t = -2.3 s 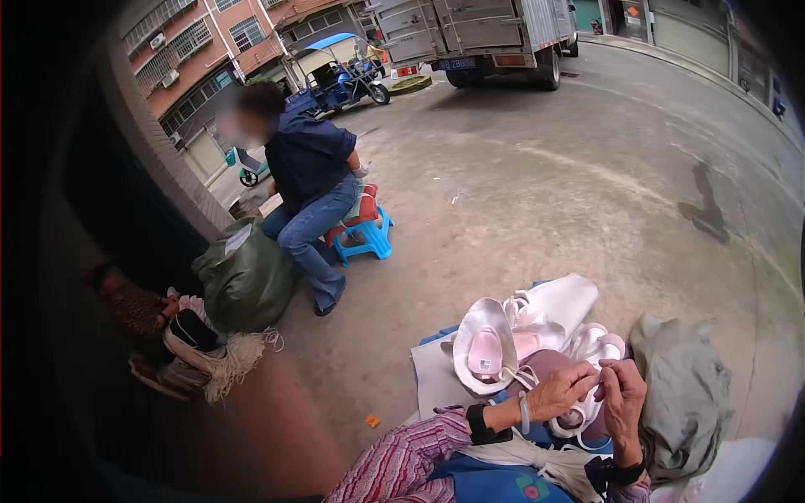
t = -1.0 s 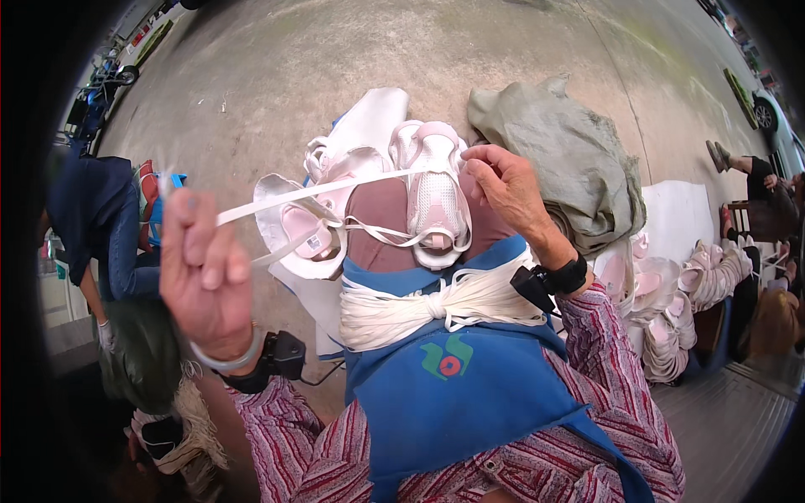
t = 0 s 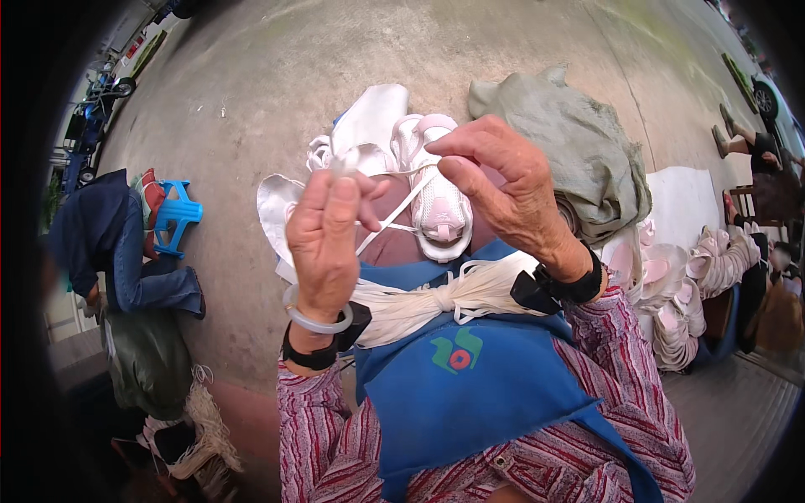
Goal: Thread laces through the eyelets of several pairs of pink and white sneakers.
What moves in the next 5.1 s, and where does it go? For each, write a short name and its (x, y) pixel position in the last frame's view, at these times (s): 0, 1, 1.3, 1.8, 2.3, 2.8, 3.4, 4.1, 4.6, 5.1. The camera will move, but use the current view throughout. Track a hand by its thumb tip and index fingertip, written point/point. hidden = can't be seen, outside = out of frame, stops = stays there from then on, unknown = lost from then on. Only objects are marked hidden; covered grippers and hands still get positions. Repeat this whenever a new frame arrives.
white flat shoelace: (400, 201) (444, 184) (448, 162) (431, 165) stops
left hand: (345, 184)/(372, 189) (168, 229)/(182, 211) (177, 231)/(181, 219) (394, 153)/(398, 159) (407, 156)/(398, 163) (412, 166)/(403, 174) (397, 156)/(395, 152) (401, 174)/(400, 180) (408, 162)/(407, 172) (412, 156)/(407, 163)
right hand: (446, 166)/(436, 148) (762, 167)/(755, 154) (711, 153)/(711, 135) (461, 167)/(454, 155) (458, 173)/(461, 168) (468, 168)/(464, 162) (485, 171)/(484, 158) (488, 180)/(483, 172) (471, 169)/(470, 167) (466, 164)/(466, 161)

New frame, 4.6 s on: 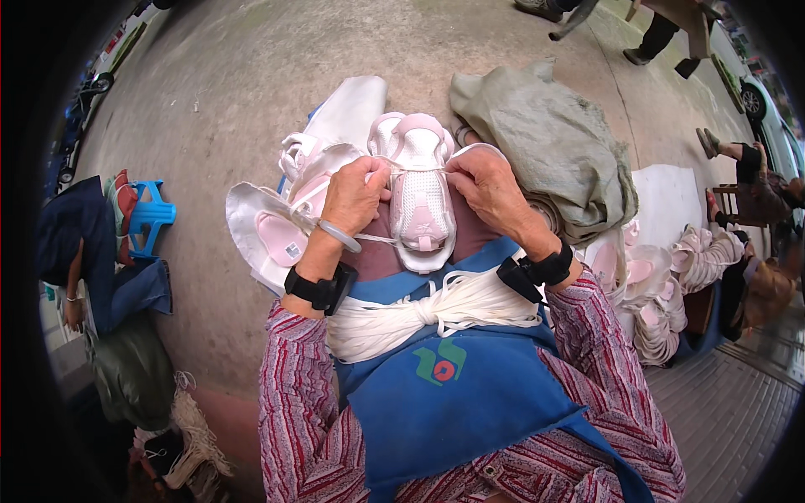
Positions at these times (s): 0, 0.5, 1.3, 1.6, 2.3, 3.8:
white flat shoelace: (418, 170) (418, 170) (422, 167) (413, 175) (413, 173) (435, 172)
left hand: (386, 169)/(385, 177) (391, 161)/(386, 168) (396, 162)/(390, 163) (394, 179)/(388, 171) (390, 186)/(391, 170) (430, 179)/(422, 169)
right hand: (454, 177)/(452, 174) (448, 171)/(448, 168) (450, 160)/(454, 163) (435, 169)/(439, 168) (434, 191)/(438, 177) (446, 182)/(444, 174)

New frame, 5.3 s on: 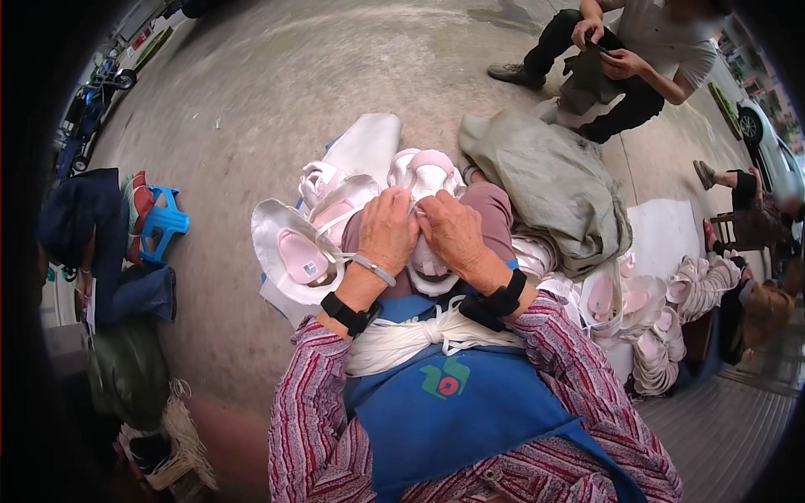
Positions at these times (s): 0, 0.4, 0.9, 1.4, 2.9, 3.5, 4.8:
white flat shoelace: (418, 205) (413, 207) (419, 212) (442, 276) (439, 241) (440, 250) (426, 244)
left hand: (408, 218)/(407, 193) (406, 215)/(403, 204) (402, 216)/(394, 218) (451, 227)/(465, 246) (404, 193)/(402, 195) (400, 206)/(400, 209) (419, 233)/(431, 244)
right hand: (421, 218)/(425, 209) (418, 220)/(424, 214) (449, 241)/(452, 247) (509, 314)/(504, 333) (433, 267)/(431, 280) (444, 287)/(440, 299) (455, 209)/(455, 202)

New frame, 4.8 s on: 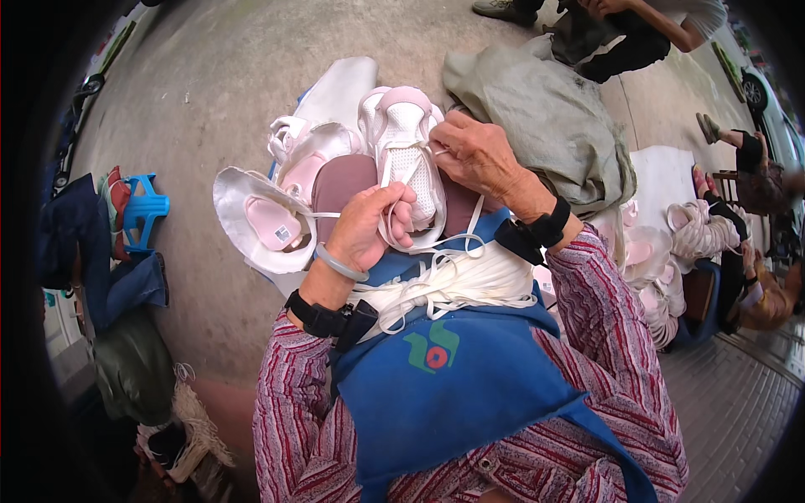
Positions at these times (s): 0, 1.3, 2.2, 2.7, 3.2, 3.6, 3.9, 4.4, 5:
white flat shoelace: (405, 195) (383, 161) (326, 167) (318, 160) (440, 247) (450, 197) (449, 182) (435, 182) (412, 179)
left hand: (395, 183)/(411, 195) (294, 148)/(316, 153) (203, 139)/(226, 131) (206, 162)/(249, 187) (483, 349)/(463, 359) (440, 264)/(438, 271) (385, 201)/(370, 190) (389, 203)/(377, 192) (386, 168)/(394, 174)
right hand: (437, 153)/(436, 146) (446, 225)/(452, 205) (435, 227)/(430, 242) (438, 234)/(436, 244) (420, 190)/(401, 205) (444, 191)/(431, 198) (445, 189)/(430, 199) (435, 201)/(447, 190) (428, 213)/(427, 208)

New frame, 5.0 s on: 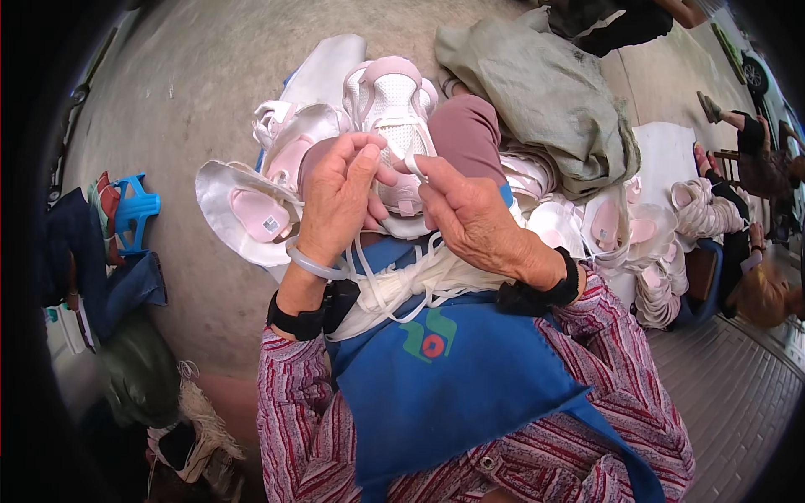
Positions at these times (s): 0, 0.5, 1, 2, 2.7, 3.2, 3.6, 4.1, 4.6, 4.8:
white flat shoelace: (402, 157) (381, 188) (399, 144) (396, 128) (400, 133) (399, 130) (396, 132) (393, 129) (399, 126) (401, 126)
left hand: (373, 147)/(383, 153) (383, 158)/(391, 168) (329, 164)/(343, 183) (127, 334)/(131, 336) (285, 173)/(293, 161) (356, 162)/(357, 164) (350, 148)/(348, 149) (349, 135)/(348, 137) (357, 131)/(359, 135) (361, 130)/(363, 133)
right hand: (422, 193)/(421, 188) (393, 243)/(393, 231) (483, 163)/(465, 158) (552, 121)/(548, 119) (463, 209)/(462, 199) (477, 198)/(475, 189) (470, 195)/(468, 184) (442, 131)/(443, 128) (457, 130)/(457, 124) (449, 138)/(448, 131)

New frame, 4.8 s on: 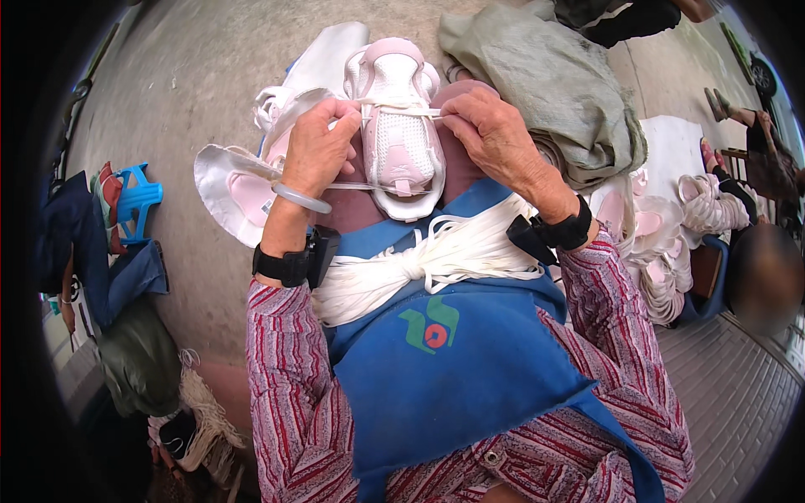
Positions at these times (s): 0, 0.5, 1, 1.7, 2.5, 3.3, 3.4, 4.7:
white flat shoelace: (400, 108) (398, 108) (398, 106) (403, 108) (376, 115) (373, 112) (369, 117) (464, 179)
left hand: (359, 112)/(362, 116) (362, 108)/(359, 110) (364, 118)/(354, 112) (375, 135)/(368, 107) (372, 128)/(361, 105) (372, 122)/(362, 113) (369, 129)/(355, 118) (505, 299)/(506, 283)
right hand: (449, 120)/(448, 112) (436, 110)/(437, 113) (431, 126)/(446, 108) (439, 129)/(431, 109) (409, 141)/(406, 130) (378, 121)/(387, 116) (386, 126)/(395, 122) (474, 199)/(458, 213)

